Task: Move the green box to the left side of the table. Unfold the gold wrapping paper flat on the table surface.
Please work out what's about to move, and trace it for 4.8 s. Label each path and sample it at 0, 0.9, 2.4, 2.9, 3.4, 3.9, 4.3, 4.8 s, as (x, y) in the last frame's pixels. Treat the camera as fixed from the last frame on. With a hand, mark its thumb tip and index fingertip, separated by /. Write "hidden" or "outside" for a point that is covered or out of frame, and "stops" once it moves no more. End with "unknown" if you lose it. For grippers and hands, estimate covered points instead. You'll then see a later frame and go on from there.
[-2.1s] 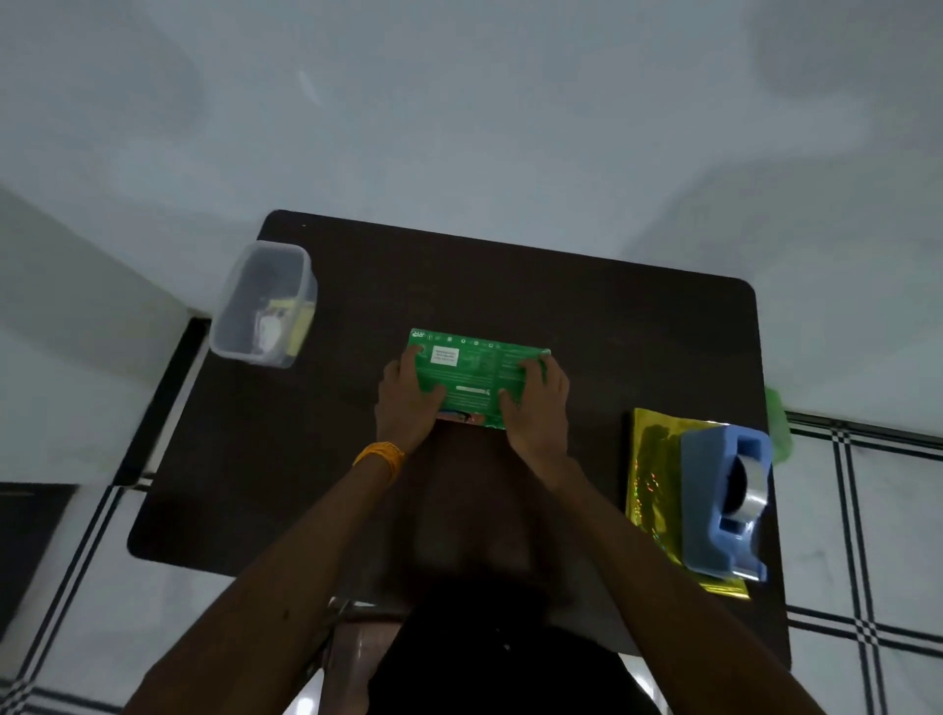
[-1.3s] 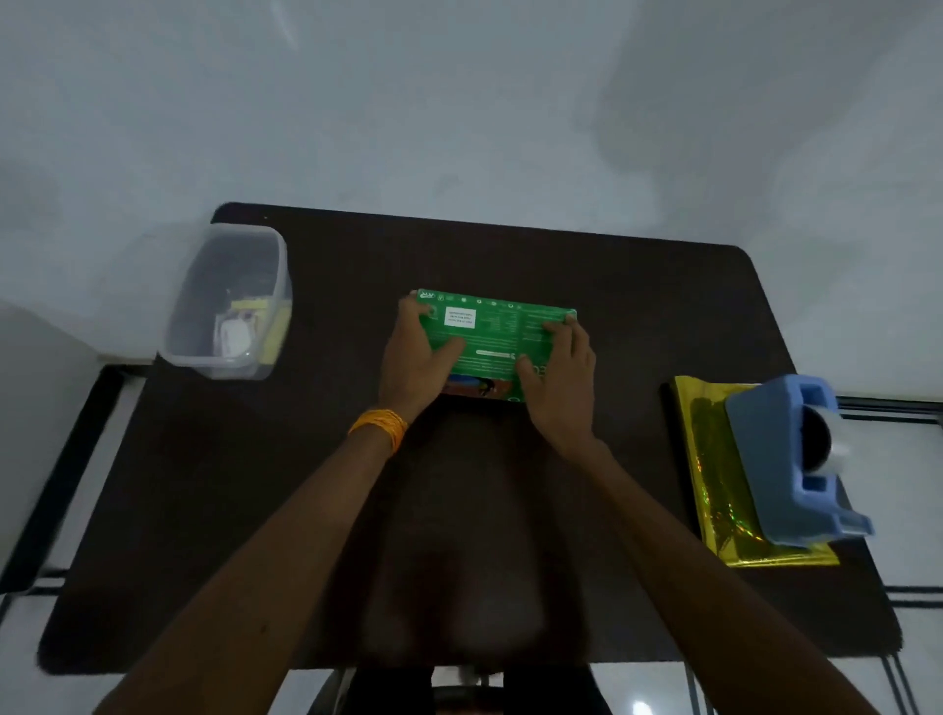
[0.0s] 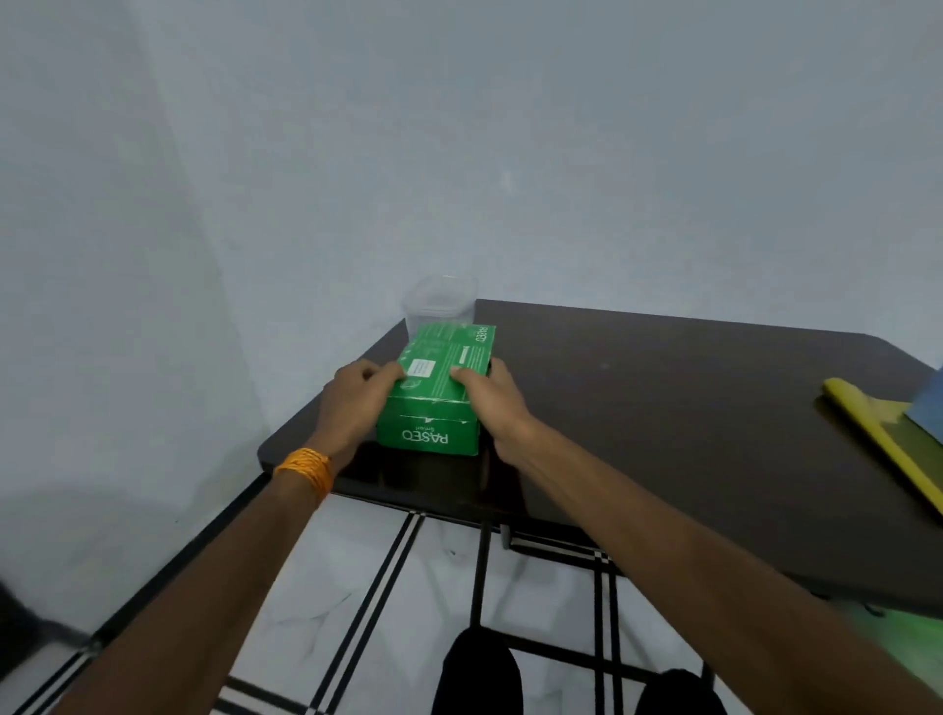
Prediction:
green Paseo tissue box: (438, 386) (392, 387) stops
gold foil wrapping paper: (896, 435) (896, 435) (729, 423) (730, 411) (695, 410) (639, 389) (653, 378) (660, 376)
blue tape dispenser: (930, 408) (930, 408) (900, 417) (921, 420) stops
left hand: (401, 365)/(396, 383) (701, 357)/(699, 352) (686, 415)/(658, 384) (749, 445)/(737, 435) (642, 395)/(643, 395) (550, 397)/(544, 393) (568, 352)/(537, 294) (628, 331)/(617, 328)
right hand: (451, 374)/(455, 363) (734, 360)/(749, 331) (907, 432)/outside (821, 410)/(812, 411) (733, 405)/(752, 409) (694, 384)/(708, 403) (701, 347)/(711, 349) (756, 338)/(711, 370)

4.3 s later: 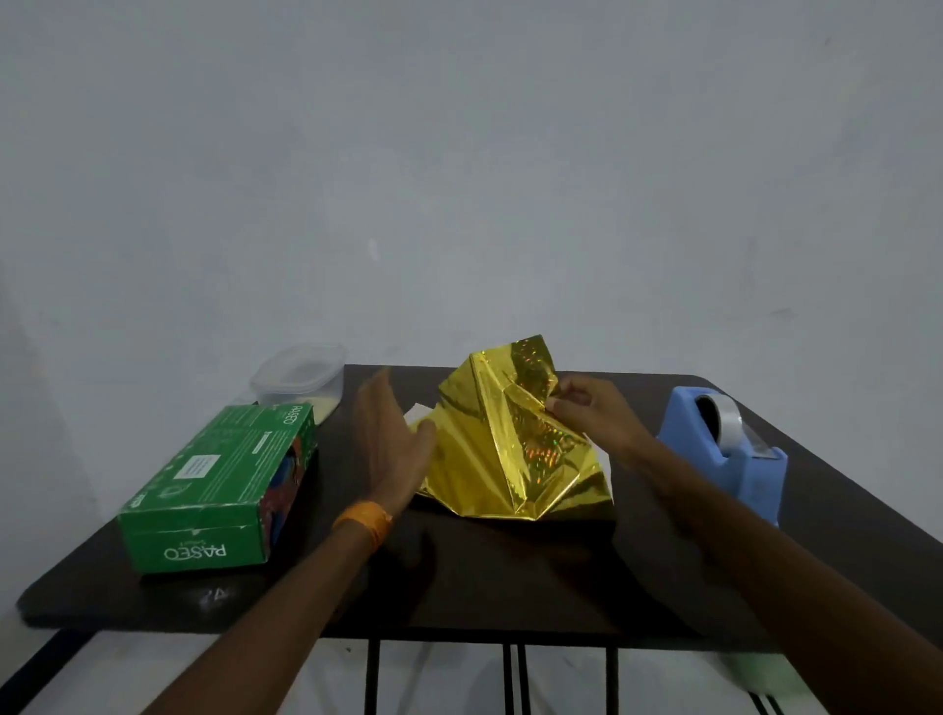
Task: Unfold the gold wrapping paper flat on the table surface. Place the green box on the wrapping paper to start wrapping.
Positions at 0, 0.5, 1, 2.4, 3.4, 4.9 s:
green Paseo tissue box: (221, 485) (221, 485) (221, 485) (221, 485) (431, 446) (500, 433)
gold foil wrapping paper: (508, 439) (513, 439) (513, 451) (507, 515) (505, 536) (505, 536)
left hand: (424, 423)/(388, 366) (480, 396)/(470, 394) (496, 483)/(498, 467) (480, 463)/(459, 422) (405, 466)/(424, 402) (402, 392)/(406, 414)
right hand: (546, 406)/(555, 408) (590, 395)/(560, 426) (571, 450)/(568, 443) (556, 473)/(559, 457) (485, 390)/(483, 399) (570, 403)/(559, 417)

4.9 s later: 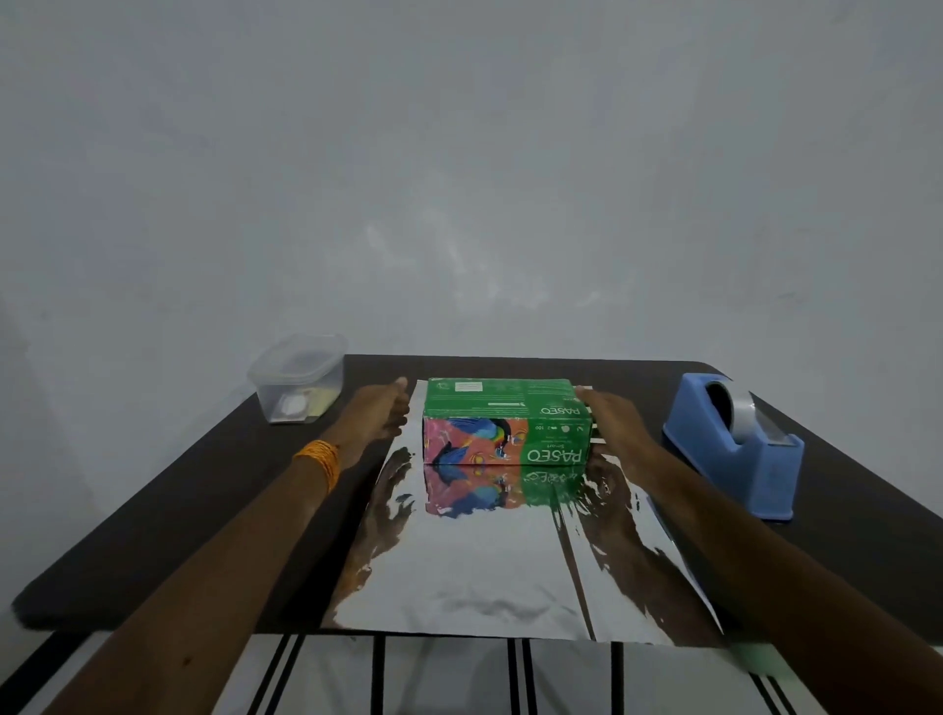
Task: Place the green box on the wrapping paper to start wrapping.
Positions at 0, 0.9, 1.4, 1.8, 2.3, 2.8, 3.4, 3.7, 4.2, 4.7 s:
green Paseo tissue box: (505, 422) (505, 422) (505, 422) (505, 422) (517, 429) (511, 435) (509, 447) (510, 435) stops
gold foil wrapping paper: (516, 523) (508, 522) (511, 510) (506, 506) (512, 501) (511, 504) (512, 516) (515, 496) stops
left hand: (405, 381)/(410, 404) (434, 399)/(427, 390) (424, 381)/(417, 359) (398, 353)/(391, 319) (518, 427)/(502, 378) (514, 434)/(499, 396) (504, 441)/(495, 416) (507, 431)/(499, 402) (504, 423)/(498, 411) (498, 433)/(500, 411)
right hand: (578, 391)/(566, 405) (571, 401)/(576, 399) (577, 385)/(587, 361) (589, 392)/(585, 387) (627, 388)/(606, 376) (524, 438)/(537, 409) (523, 439)/(535, 419) (529, 428)/(537, 410) (527, 429)/(536, 411) (535, 430)/(534, 411)

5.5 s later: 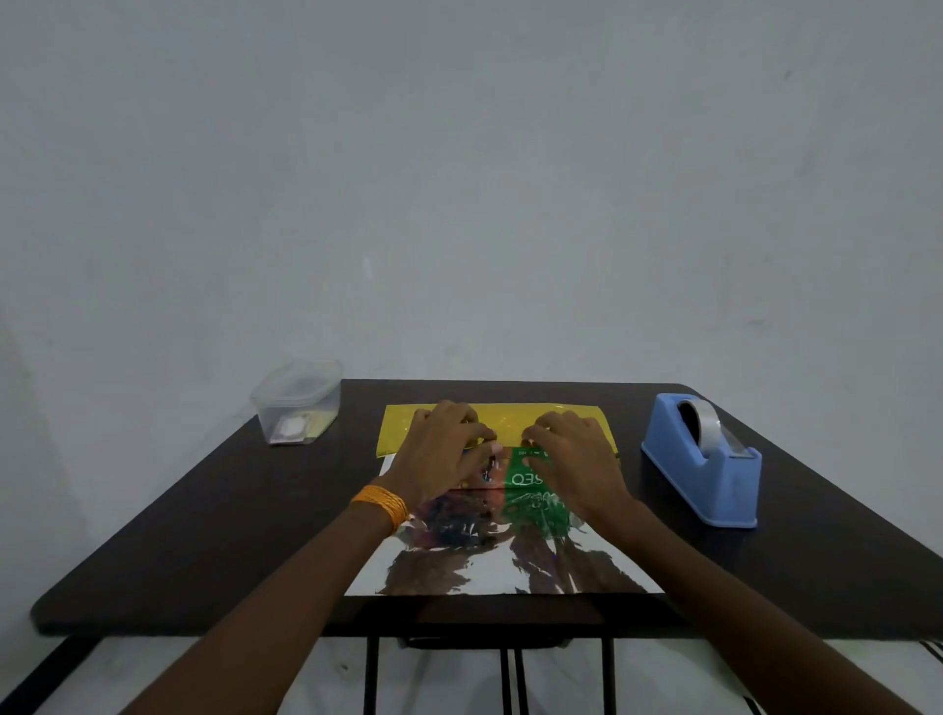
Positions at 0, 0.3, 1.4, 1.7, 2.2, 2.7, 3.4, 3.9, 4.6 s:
green Paseo tissue box: (501, 461) (508, 465) (482, 464) (480, 464) (484, 464) (483, 465) (492, 466) stops
left hand: (496, 440)/(493, 432) (494, 441)/(493, 435) (423, 417)/(375, 407) (428, 437)/(399, 422) (428, 444)/(393, 411) (429, 446)/(393, 409) (479, 434)/(485, 419) (478, 448)/(487, 435) (491, 447)/(492, 432)
right hand: (530, 467)/(529, 446) (541, 458)/(546, 454) (507, 444)/(501, 440) (506, 444)/(502, 439) (507, 442)/(505, 438) (506, 442)/(503, 439) (507, 443)/(503, 442) (509, 433)/(509, 428) (514, 445)/(506, 431)

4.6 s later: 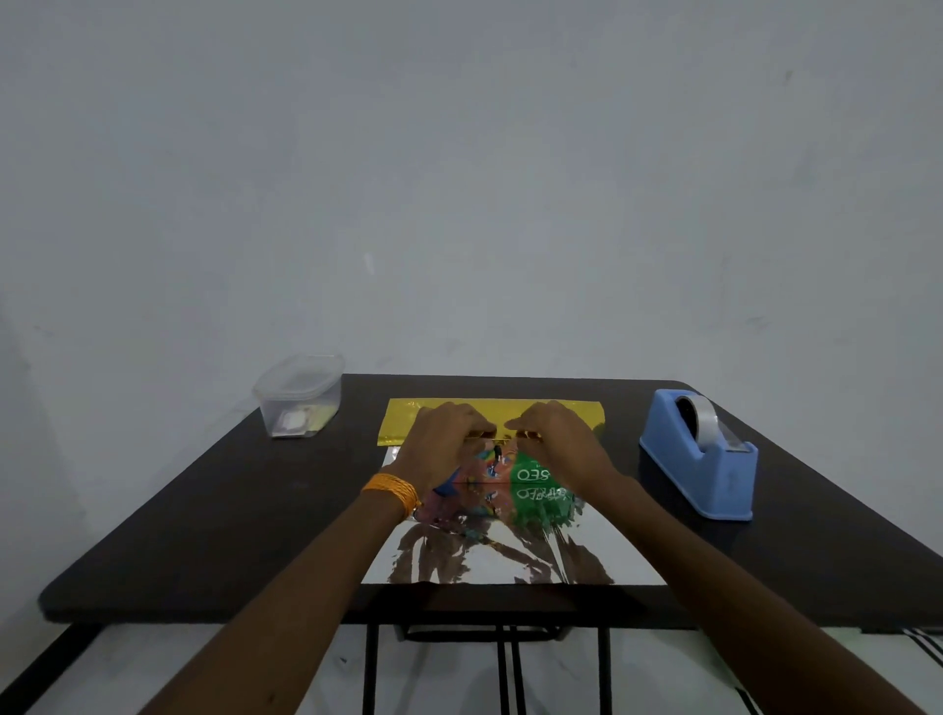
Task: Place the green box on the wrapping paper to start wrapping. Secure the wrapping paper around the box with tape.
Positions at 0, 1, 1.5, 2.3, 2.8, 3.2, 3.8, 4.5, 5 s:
blue tape dispenser: (700, 453) (700, 453) (700, 453) (700, 453) (700, 453) (697, 449) (671, 451) (667, 459) (667, 459)
left hand: (492, 440)/(493, 425) (492, 435)/(500, 430) (496, 436)/(498, 432) (510, 438)/(513, 429) (501, 434)/(509, 430) (506, 432)/(507, 430) (507, 432)/(510, 431) (508, 436)/(509, 436) (504, 437)/(505, 440)
right hand: (514, 438)/(507, 424) (541, 449)/(542, 438) (580, 411)/(574, 408) (521, 444)/(522, 443) (580, 430)/(588, 415) (698, 450)/(743, 457) (652, 451)/(690, 458) (675, 422)/(685, 426) (672, 438)/(679, 451)

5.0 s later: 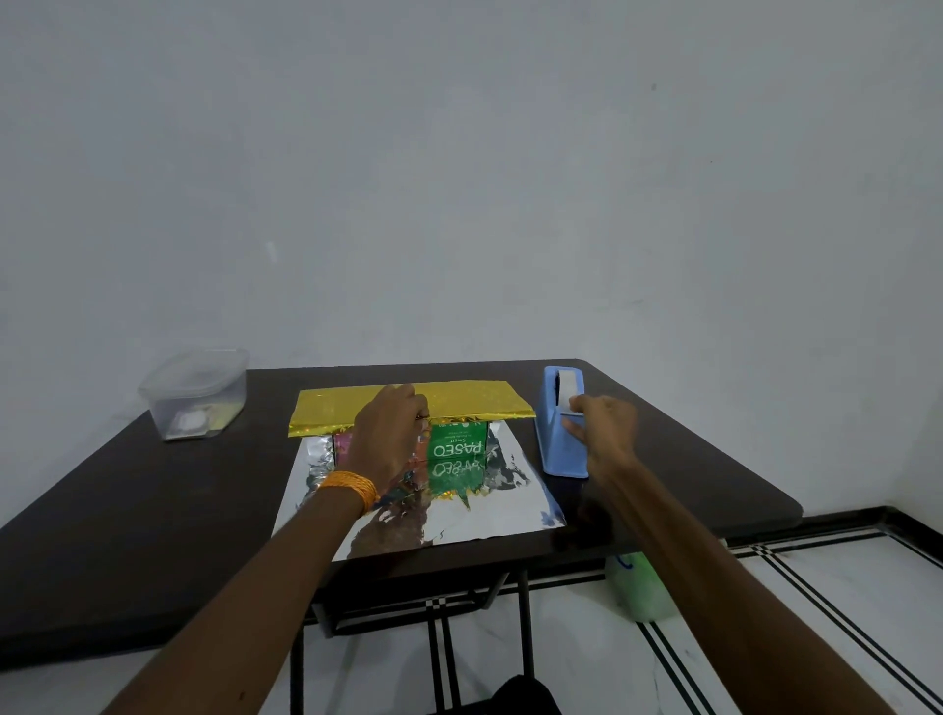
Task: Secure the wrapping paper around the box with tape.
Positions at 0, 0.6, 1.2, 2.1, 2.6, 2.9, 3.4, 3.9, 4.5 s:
green Paseo tissue box: (427, 442) (428, 441) (430, 441) (431, 444) (431, 438) (428, 441) (410, 442) (402, 444) (397, 444)
piece of clear tape: hidden (566, 412) (572, 423) (545, 413) (439, 366) (431, 367) (433, 378) (418, 421) (413, 428)
left hand: (419, 418)/(421, 420) (418, 418)/(422, 422) (418, 419)/(422, 424) (421, 420)/(425, 422) (425, 417)/(425, 409) (424, 417)/(424, 412) (391, 426)/(390, 419) stops
right hand: (568, 405)/(574, 416) (565, 426)/(582, 434) (571, 430)/(578, 443) (534, 426)/(547, 416) (440, 417)/(432, 358) (436, 426)/(429, 362) (433, 415)/(436, 380) (421, 429)/(421, 431) (415, 431)/(413, 439)

